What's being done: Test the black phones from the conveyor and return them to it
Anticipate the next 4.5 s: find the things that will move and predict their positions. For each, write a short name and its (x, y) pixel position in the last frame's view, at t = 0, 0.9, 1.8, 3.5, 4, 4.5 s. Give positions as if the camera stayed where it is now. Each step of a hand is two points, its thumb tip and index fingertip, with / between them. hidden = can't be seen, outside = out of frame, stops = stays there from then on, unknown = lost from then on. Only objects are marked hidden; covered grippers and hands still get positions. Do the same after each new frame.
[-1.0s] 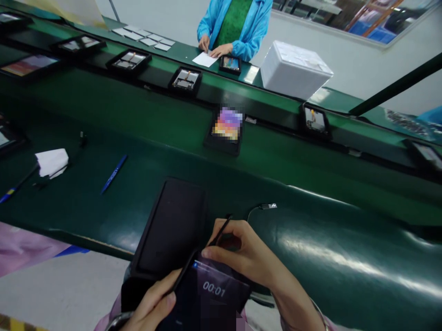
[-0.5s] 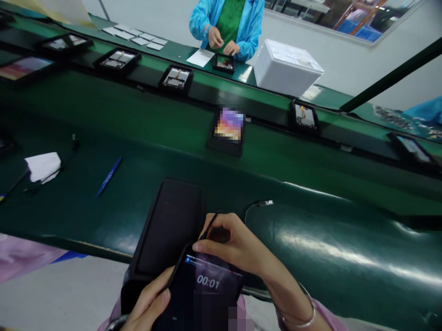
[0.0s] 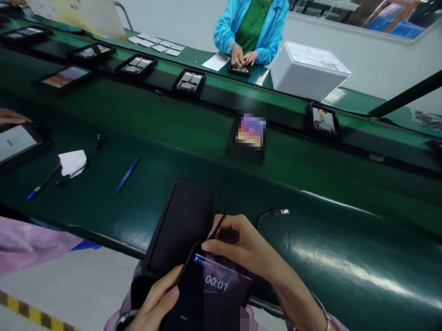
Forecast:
black phone with dark timer screen: (209, 296) (206, 294) (201, 290) (263, 127) stops
black phone with colorful home screen: (249, 133) (249, 133) (249, 133) (331, 139) (339, 162) (285, 193)
short black cable: (218, 225) (215, 223) (215, 221) hidden hidden (234, 189)
left hand: (173, 283)/(181, 268) (172, 282)/(180, 266) (169, 273)/(179, 258) (299, 159)/(291, 153) (254, 178)/(252, 165) unknown
right hand: (199, 251)/(208, 248) (197, 249)/(206, 246) (194, 242)/(203, 241) unknown

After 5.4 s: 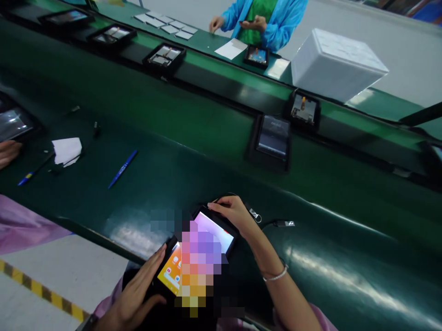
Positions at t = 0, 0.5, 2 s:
black phone with colorful home screen: (195, 257) (196, 259) (171, 297)
short black cable: (221, 197) (212, 198) (195, 181)
left hand: (159, 285)/(161, 253) (162, 288)/(162, 248) (171, 225)/(179, 221)
right hand: (207, 204)/(210, 210) (202, 206)/(209, 213) (207, 238)/(239, 202)

